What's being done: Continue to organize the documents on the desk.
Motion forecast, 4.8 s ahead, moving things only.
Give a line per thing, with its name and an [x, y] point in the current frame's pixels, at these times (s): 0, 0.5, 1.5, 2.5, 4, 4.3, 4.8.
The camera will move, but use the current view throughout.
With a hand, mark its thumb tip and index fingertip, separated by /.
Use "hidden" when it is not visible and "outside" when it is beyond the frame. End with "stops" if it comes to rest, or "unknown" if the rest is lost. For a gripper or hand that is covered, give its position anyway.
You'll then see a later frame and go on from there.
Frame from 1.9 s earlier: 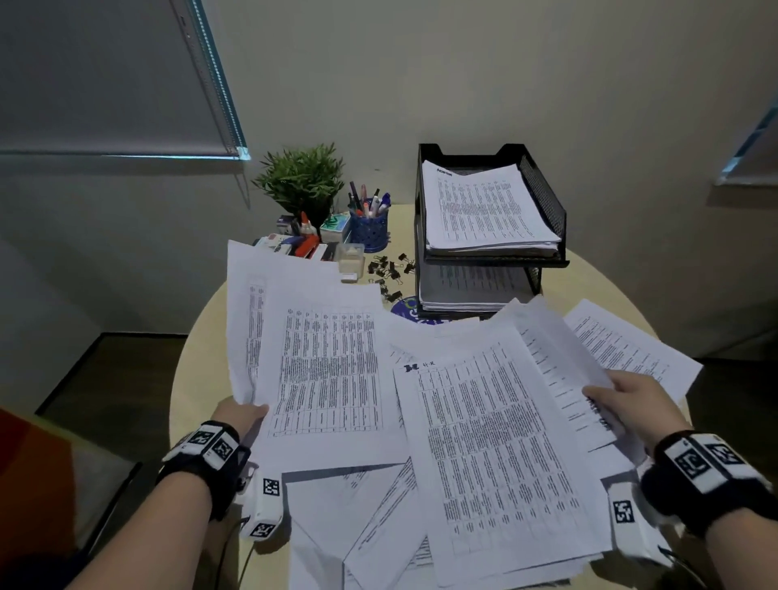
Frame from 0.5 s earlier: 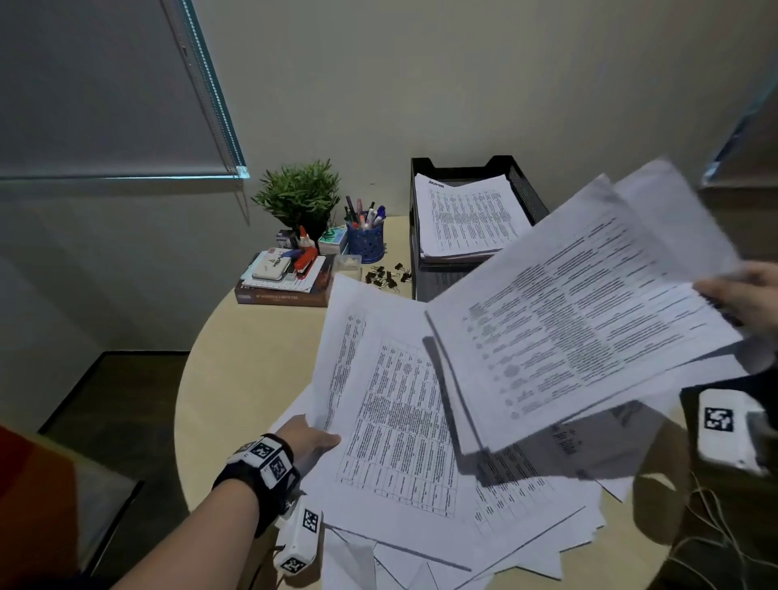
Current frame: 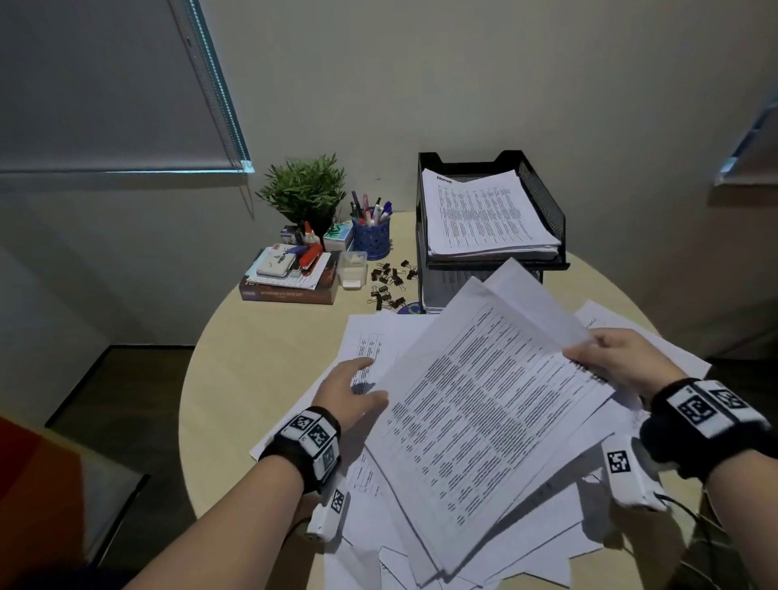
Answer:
stack of printed papers: [379, 359] [409, 424] [415, 424] [426, 427] [332, 389] [377, 407] [449, 415]
few printed sheets: [486, 408] [444, 418] hidden hidden hidden hidden hidden
pair of printed sheets: [638, 338] [638, 338] [638, 338] [638, 338] [641, 375] [662, 384] [679, 384]
left hand: [384, 392]/[374, 363] [358, 397]/[359, 385] [348, 400]/[344, 394] [369, 410]/[374, 387] [277, 401]/[282, 391] [323, 418]/[321, 406] [392, 413]/[387, 409]
right hand: [566, 353]/[564, 356] [518, 350]/[515, 358] [497, 420]/[494, 389] [489, 412]/[499, 418] [561, 411]/[573, 406] [573, 429]/[617, 421] [620, 424]/[635, 440]

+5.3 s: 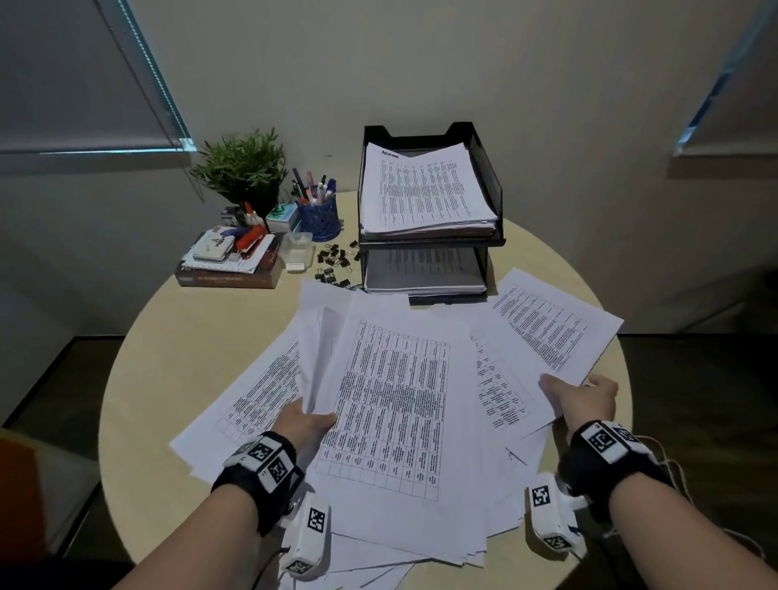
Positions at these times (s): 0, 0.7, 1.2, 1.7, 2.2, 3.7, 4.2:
stack of printed papers: [391, 414] [390, 412] [393, 417] [372, 422] [390, 419] [407, 404] [418, 372]
pair of printed sheets: [535, 347] [514, 282] [509, 195] [415, 352] [422, 356] hidden hidden
left hand: [334, 413]/[323, 411] [335, 416]/[322, 411] [344, 404]/[310, 409] [296, 365]/[322, 384] [344, 420]/[307, 409] [358, 400]/[318, 403] [363, 394]/[359, 372]
right hand: [543, 378]/[581, 378] [539, 312]/[536, 318] [537, 197]/[527, 174] [484, 298]/[483, 293] [471, 303]/[489, 313] [463, 419]/[474, 405] [457, 368]/[457, 368]

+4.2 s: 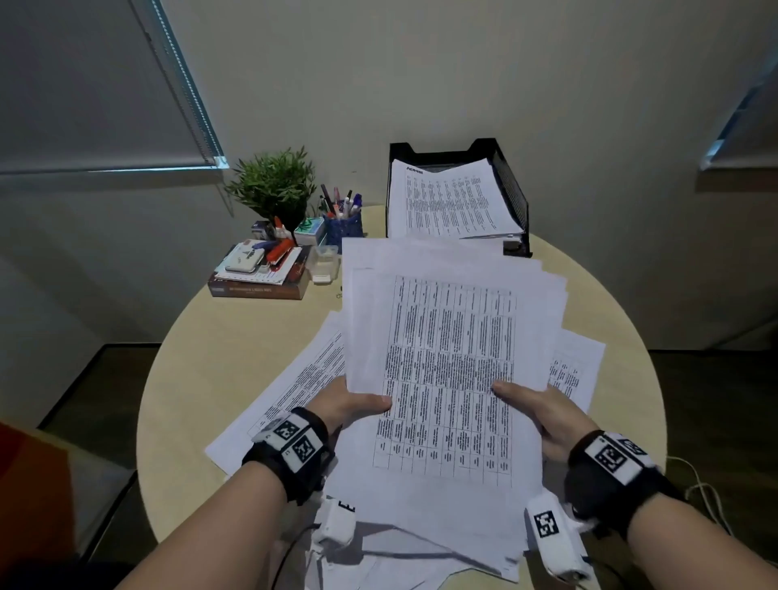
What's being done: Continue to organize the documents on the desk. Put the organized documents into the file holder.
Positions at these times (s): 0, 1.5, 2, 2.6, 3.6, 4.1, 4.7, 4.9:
stack of printed papers: [447, 383] [436, 302] [448, 298] [440, 300] [443, 352] [452, 298] [449, 290] [449, 285]
left hand: [394, 404]/[387, 382] [394, 292]/[380, 277] [402, 289]/[388, 269] [410, 342]/[395, 341] [373, 429]/[389, 407] [399, 319]/[400, 313] [395, 291]/[383, 304] [383, 325]/[369, 329]
right hand: [489, 380]/[485, 380] [470, 303]/[483, 281] [481, 294]/[497, 271] [459, 341]/[469, 349] [491, 367]/[480, 348] [501, 318]/[495, 306] [497, 300]/[511, 300] [494, 340]/[503, 335]

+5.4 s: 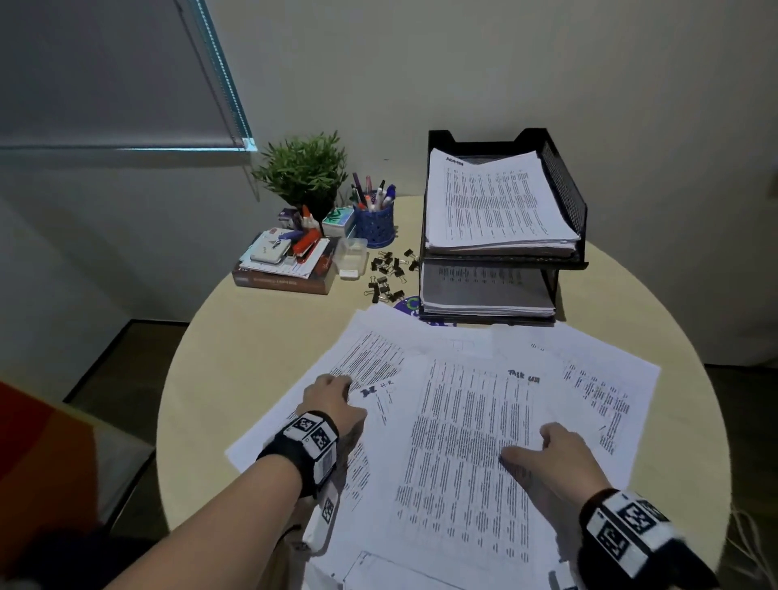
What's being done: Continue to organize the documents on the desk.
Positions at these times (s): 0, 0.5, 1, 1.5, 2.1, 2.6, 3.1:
stack of task list papers: [472, 460] [435, 460] [410, 461] [398, 466] [359, 437] [356, 434] [354, 431]
printed sheet marked HR: hidden hidden hidden hidden [514, 471] [529, 457] [544, 462]
left hand: [360, 410]/[348, 378] [355, 415]/[352, 409] [366, 416]/[367, 423] [371, 423]/[358, 426] [312, 410]/[300, 401] [307, 407]/[298, 398] [302, 402]/[297, 394]
right hand: [499, 445]/[532, 434] [482, 467]/[555, 453] [534, 494]/[556, 452] [515, 467]/[524, 437] [515, 460]/[541, 435] [572, 425]/[566, 423] [599, 427]/[589, 420]

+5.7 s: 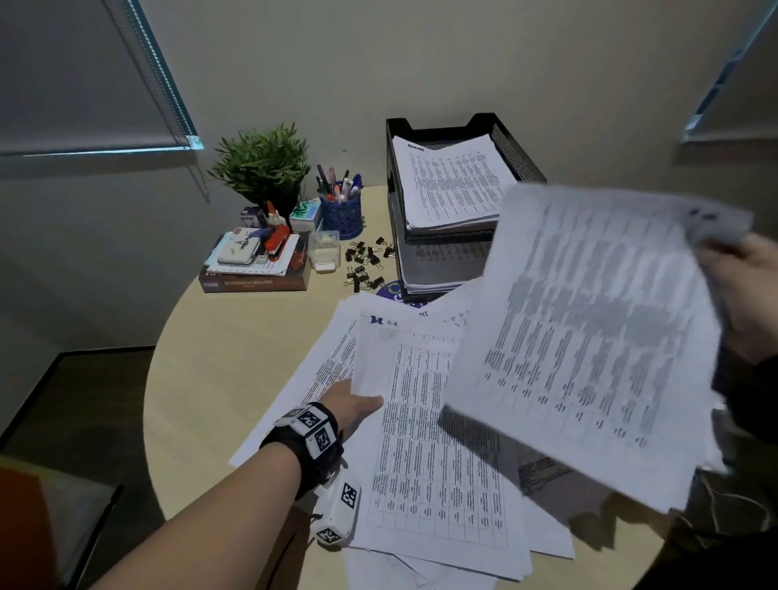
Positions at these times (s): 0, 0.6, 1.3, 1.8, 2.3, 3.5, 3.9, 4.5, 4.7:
stack of task list papers: hidden [440, 437] [431, 433] [423, 422] [419, 415] [454, 304] [445, 327] [454, 325] [454, 321]
sheets headed Task List: hidden [474, 306] [506, 352] [539, 363] [593, 333] hidden hidden hidden hidden

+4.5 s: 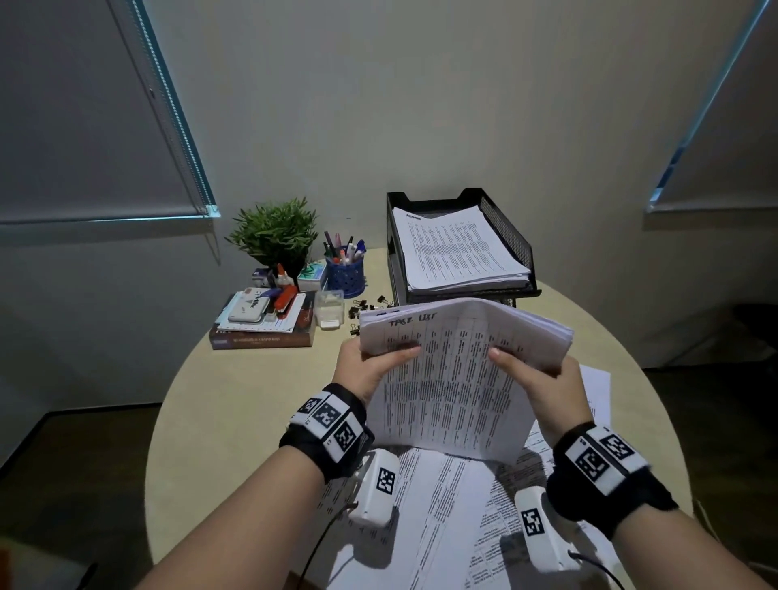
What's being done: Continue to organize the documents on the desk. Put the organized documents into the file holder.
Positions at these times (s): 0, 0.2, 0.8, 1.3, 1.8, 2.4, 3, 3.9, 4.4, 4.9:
stack of task list papers: [456, 380] [455, 376] [456, 374] [476, 279] [468, 222] [463, 242] [459, 248] stops
sheet with printed table: hidden hidden hidden hidden hidden hidden [384, 451] [447, 496] [472, 503] [462, 509]
left hand: [415, 353]/[407, 334] [424, 368]/[411, 349] [416, 428]/[409, 420] [427, 352]/[424, 338] [433, 259]/[429, 254] [427, 279]/[403, 279] [365, 446]/[325, 425] [392, 483]/[377, 479] [365, 473]/[352, 451] [374, 471]/[369, 458]
right hand: [490, 355]/[501, 346] [481, 370]/[494, 359] [488, 431]/[489, 429] [530, 322]/[526, 312] [531, 265]/[523, 252] [512, 276]/[530, 286] [495, 434]/[509, 433] [487, 474]/[496, 469] [531, 479]/[542, 487] [518, 491]/[518, 481]

